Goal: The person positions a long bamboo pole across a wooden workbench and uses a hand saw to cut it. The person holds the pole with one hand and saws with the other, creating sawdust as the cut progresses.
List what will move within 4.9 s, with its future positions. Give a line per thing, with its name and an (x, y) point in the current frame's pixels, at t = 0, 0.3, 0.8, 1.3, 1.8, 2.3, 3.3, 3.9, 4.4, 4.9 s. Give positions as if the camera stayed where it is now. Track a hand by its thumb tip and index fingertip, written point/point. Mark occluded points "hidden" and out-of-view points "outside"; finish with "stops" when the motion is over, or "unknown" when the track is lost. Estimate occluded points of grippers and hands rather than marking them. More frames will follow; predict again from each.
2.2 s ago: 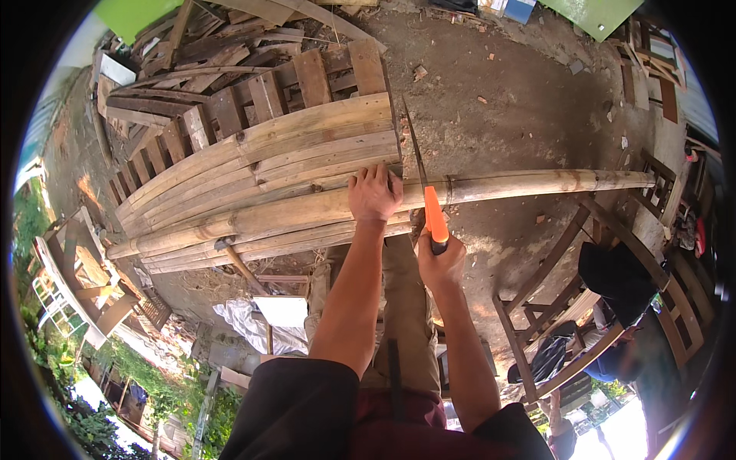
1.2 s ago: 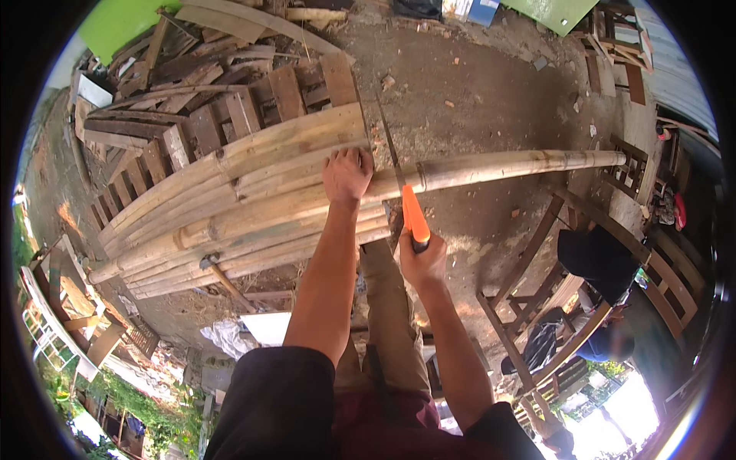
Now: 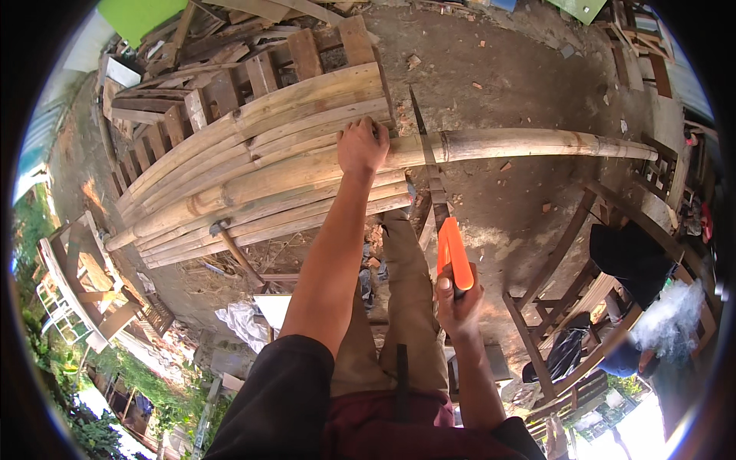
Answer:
hand saw with orange handle: (444, 216) (446, 219) (441, 221) (450, 239) (439, 197) (426, 228) (431, 160) (465, 275) (430, 135) (437, 183)
long bamboo pole: (330, 164) (327, 172) (318, 181) (318, 183) (319, 185) (318, 182) (320, 181) (317, 180) (320, 175) (319, 181)
left hand: (379, 128)/(371, 130) (352, 138)/(332, 126) (378, 160)/(357, 147) (377, 167)/(353, 157) (379, 169)/(356, 164) (377, 165)/(356, 159) (373, 162)/(356, 156) stops
right hand: (435, 277)/(447, 268) (444, 282)/(449, 272) (433, 280)/(445, 285) (446, 290)/(452, 297) (440, 246)/(442, 254) (410, 267)/(417, 275) (429, 202)/(433, 213) (465, 331)/(465, 344) (434, 171)/(439, 191) (434, 234)/(435, 248)

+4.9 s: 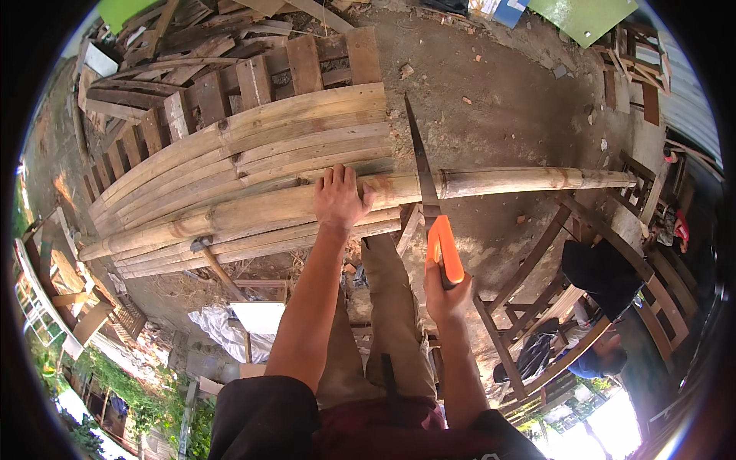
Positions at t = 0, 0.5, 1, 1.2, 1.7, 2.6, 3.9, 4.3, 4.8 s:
hand saw with orange handle: (435, 216) (478, 309) (438, 199) (446, 205) (447, 247) (433, 247) (444, 305) (436, 230) (440, 238)
long bamboo pole: (311, 201) (312, 206) (312, 205) (312, 205) (312, 200) (328, 180) (331, 189) stops
left hand: (365, 187)/(349, 178) (366, 188)/(351, 182) (369, 191)/(354, 187) (368, 190)/(353, 184) (360, 176)/(354, 176) (404, 162)/(385, 154) (394, 164)/(386, 162) (397, 171)/(388, 166) (397, 172)/(388, 167)
right hand: (429, 266)/(429, 279) (478, 362)/(481, 368) (434, 247)/(439, 259) (450, 254)/(448, 258) (456, 306)/(443, 297) (426, 290)/(428, 293) (441, 332)/(442, 339) (432, 298)/(431, 297) (436, 281)/(434, 287)

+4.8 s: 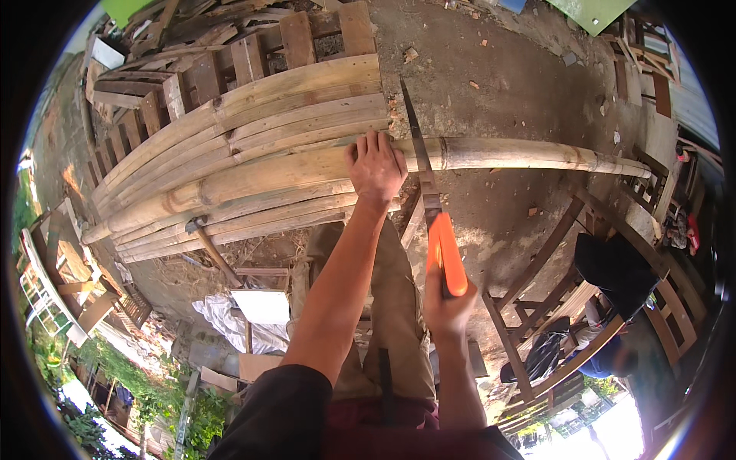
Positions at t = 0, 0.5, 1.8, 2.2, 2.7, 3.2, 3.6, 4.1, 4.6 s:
hand saw with orange handle: (436, 213) (443, 273) (442, 216) (442, 225) (441, 229) (420, 227) (423, 286) (425, 256) (421, 246)
long bamboo pole: (327, 164) (323, 167) (313, 166) (314, 170) (318, 176) (318, 181) (316, 180) (321, 177) (317, 172)
left hand: (391, 147)/(382, 142) (391, 145)/(382, 141) (392, 176)/(372, 135) (395, 177)/(377, 138) (385, 186)/(378, 154) (392, 189)/(378, 153) (392, 184)/(379, 147) stops
right hand: (432, 261)/(431, 268) (441, 304)/(438, 304) (431, 274)/(431, 275) (430, 280)/(430, 280) (429, 288)/(432, 290) (414, 270)/(414, 267) (416, 320)/(416, 323) (420, 301)/(418, 305) (415, 293)/(412, 296)

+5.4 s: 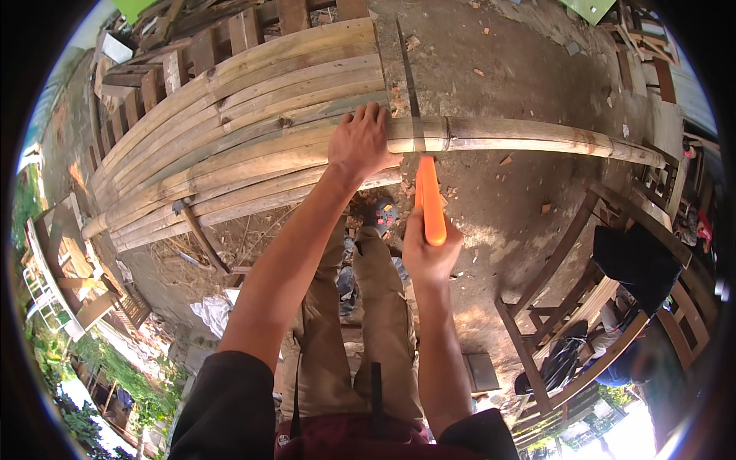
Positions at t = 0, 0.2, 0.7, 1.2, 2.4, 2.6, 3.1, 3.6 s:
hand saw with orange handle: (424, 158) (432, 250) (428, 186) (428, 156) (427, 161) (433, 255) (428, 157) (422, 140)
left hand: (394, 149)/(380, 115) (399, 152)/(381, 115) (402, 151)/(383, 113) (400, 154)/(382, 116) (396, 145)/(378, 108) (395, 148)/(379, 112) (397, 154)/(382, 116) (392, 133)/(377, 108)
right hand: (418, 229)/(416, 237) (431, 273)/(423, 282) (429, 248)/(422, 267) (424, 220)/(421, 233) (425, 220)/(420, 239) (427, 288)/(423, 292) (424, 224)/(419, 238) (409, 185)/(410, 200)

